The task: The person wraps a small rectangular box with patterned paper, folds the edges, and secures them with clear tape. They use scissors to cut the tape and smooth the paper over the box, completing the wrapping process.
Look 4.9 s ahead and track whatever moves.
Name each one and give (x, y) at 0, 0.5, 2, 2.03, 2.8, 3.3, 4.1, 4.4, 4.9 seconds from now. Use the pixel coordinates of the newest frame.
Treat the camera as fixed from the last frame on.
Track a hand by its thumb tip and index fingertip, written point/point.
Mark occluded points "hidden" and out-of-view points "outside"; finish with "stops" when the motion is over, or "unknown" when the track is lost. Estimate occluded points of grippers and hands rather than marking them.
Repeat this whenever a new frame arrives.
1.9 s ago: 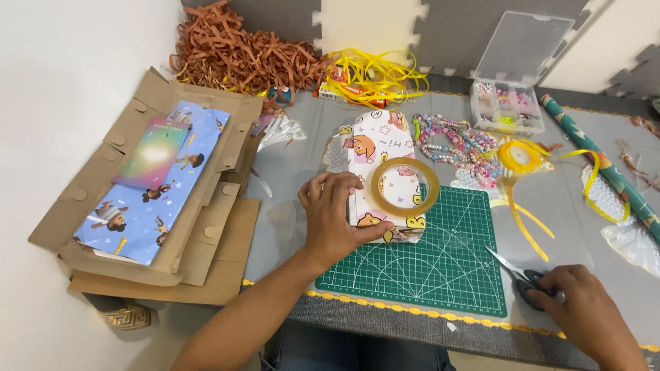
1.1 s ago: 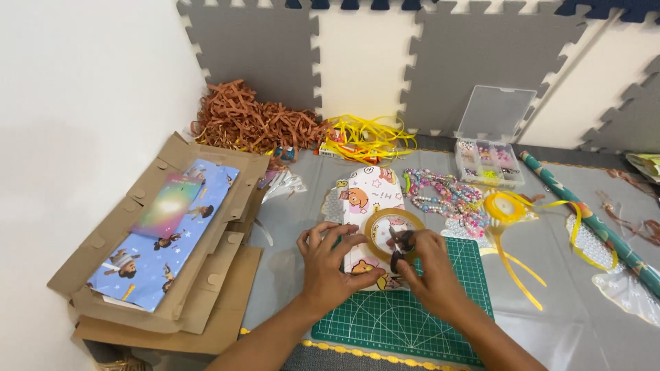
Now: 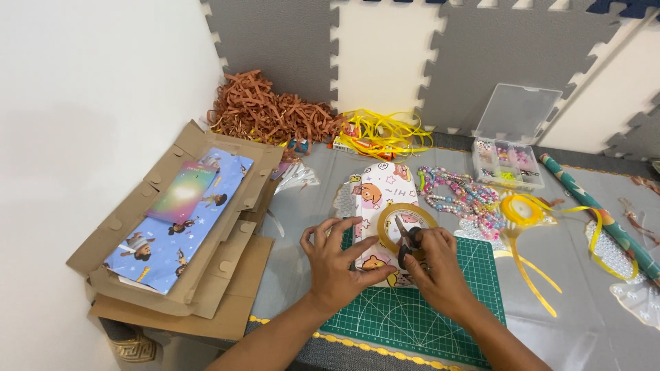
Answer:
box in white cartoon wrapping paper: (388, 229) (389, 227) (386, 220) (385, 220) (383, 218) (373, 221) stops
black-handled scissors: (406, 239) (403, 240) (386, 231) (386, 231) (403, 220) (371, 224) (364, 223) stops
roll of clear yellowish tape: (407, 229) (405, 229) (394, 226) (394, 226) (368, 228) stops
left hand: (396, 266)/(378, 240) (393, 267)/(373, 235) (376, 249)/(367, 233) (376, 249)/(367, 234) (373, 247)/(360, 236) stops
right hand: (405, 256)/(415, 251) (404, 257)/(412, 250) (394, 252)/(403, 240) (394, 251)/(403, 240) (427, 234)/(427, 201) (390, 221)/(387, 203) (377, 220)/(375, 201) (378, 218)/(375, 202) (385, 206)/(386, 204)

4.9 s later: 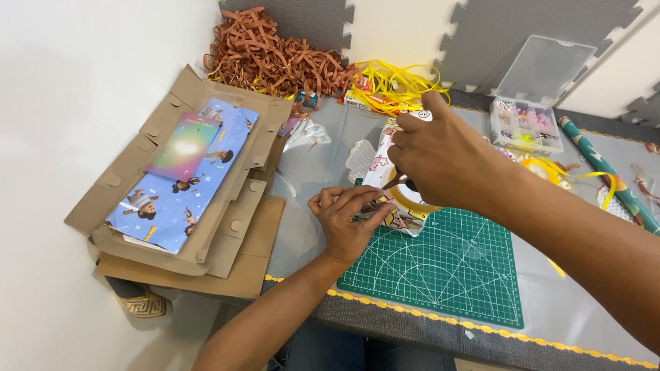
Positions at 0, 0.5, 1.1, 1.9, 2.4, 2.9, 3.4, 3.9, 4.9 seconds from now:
box in white cartoon wrapping paper: (395, 179) (407, 175) stops
black-handled scissors: (400, 180) (433, 186) (429, 197) (532, 242) (552, 247) (492, 272) (507, 251) (517, 254) (517, 254)
roll of clear yellowish tape: (417, 188) (417, 188) (428, 178) (528, 230) (534, 234) (540, 217) stops
left hand: (394, 206)/(379, 193) (395, 206)/(384, 194) (394, 202)/(384, 195) (399, 204)/(387, 194) (399, 205)/(388, 194) (399, 204)/(387, 191) (402, 206)/(389, 191) (398, 203)/(391, 187) (404, 204)/(365, 177)
right hand: (415, 165)/(415, 162) (451, 205)/(457, 182) (437, 219)/(442, 180) (546, 273)/(559, 226) (544, 249)/(572, 225) (489, 299)/(515, 287) (531, 248)/(526, 245) (394, 195)/(398, 182) (425, 186)/(427, 189)

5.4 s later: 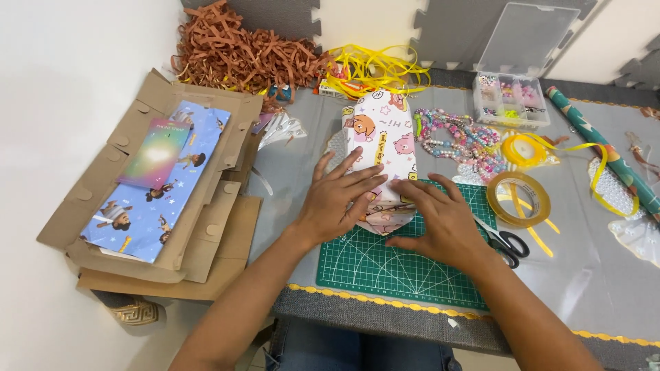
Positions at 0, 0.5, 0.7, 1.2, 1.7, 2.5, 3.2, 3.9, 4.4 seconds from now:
left hand: (369, 192)/(388, 181) (382, 210)/(385, 199) (383, 204)/(385, 201) (370, 180)/(378, 178) (379, 227)/(388, 175) (389, 220)/(390, 190) (390, 225)/(392, 212) (391, 222)/(393, 213) (391, 218)/(391, 215)
right hand: (387, 239)/(395, 184) (392, 207)/(398, 186) (389, 216)/(397, 185) (391, 216)/(404, 172) (392, 221)/(406, 172) (395, 223)/(401, 183) (396, 228)/(413, 194) (392, 226)/(414, 189) (395, 220)/(414, 184)

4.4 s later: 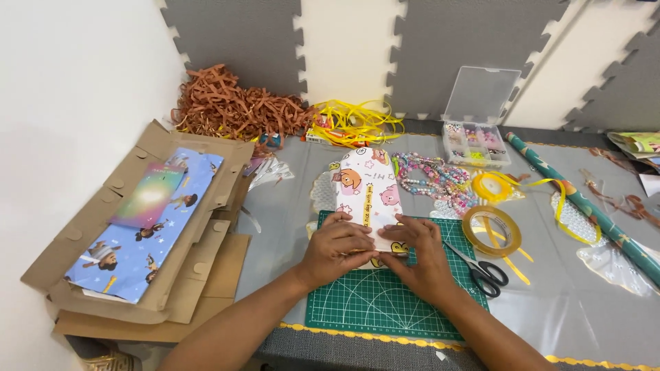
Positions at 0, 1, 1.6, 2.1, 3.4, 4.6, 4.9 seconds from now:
right hand: (380, 254)/(395, 218) (389, 255)/(388, 241) (384, 258)/(385, 253) (381, 259)/(381, 250) (404, 258)/(389, 253) (376, 253)/(382, 251) (379, 251)/(381, 245)

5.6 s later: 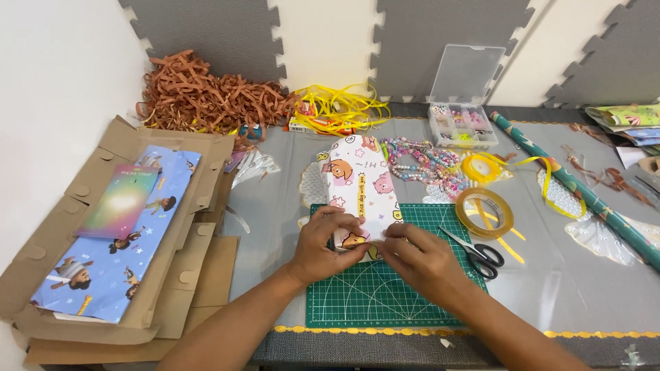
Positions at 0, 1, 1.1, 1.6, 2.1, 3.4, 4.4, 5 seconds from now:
left hand: (369, 248)/(358, 226) (368, 248)/(356, 218) (369, 249)/(355, 216) (367, 246)/(354, 215) (333, 207)/(318, 193) (367, 226)/(366, 194) (391, 237)/(368, 186) (362, 240)/(347, 179)
right hand: (380, 249)/(385, 244) (374, 246)/(377, 237) (375, 251)/(376, 232) (375, 246)/(377, 240) (418, 202)/(411, 189) (403, 219)/(398, 189) (405, 235)/(391, 204) (382, 230)/(384, 212)

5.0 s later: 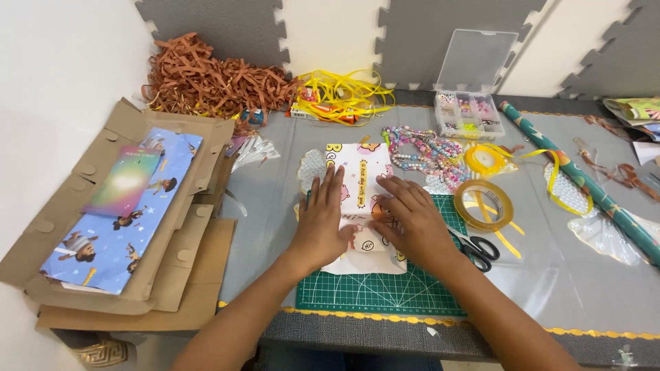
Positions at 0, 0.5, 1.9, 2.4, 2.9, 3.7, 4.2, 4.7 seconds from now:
left hand: (353, 230)/(340, 169) (347, 228)/(312, 172) (326, 248)/(311, 241) (324, 237)/(314, 245) (325, 243)/(319, 255) (322, 258)/(331, 256) (340, 243)/(345, 240) (345, 262)/(342, 261)
right hand: (373, 221)/(375, 203) (360, 227)/(344, 190) (348, 242)/(351, 194) (335, 238)/(349, 192) (335, 235)/(347, 193) (340, 234)/(346, 194) (351, 227)/(348, 193) (349, 233)/(348, 194)

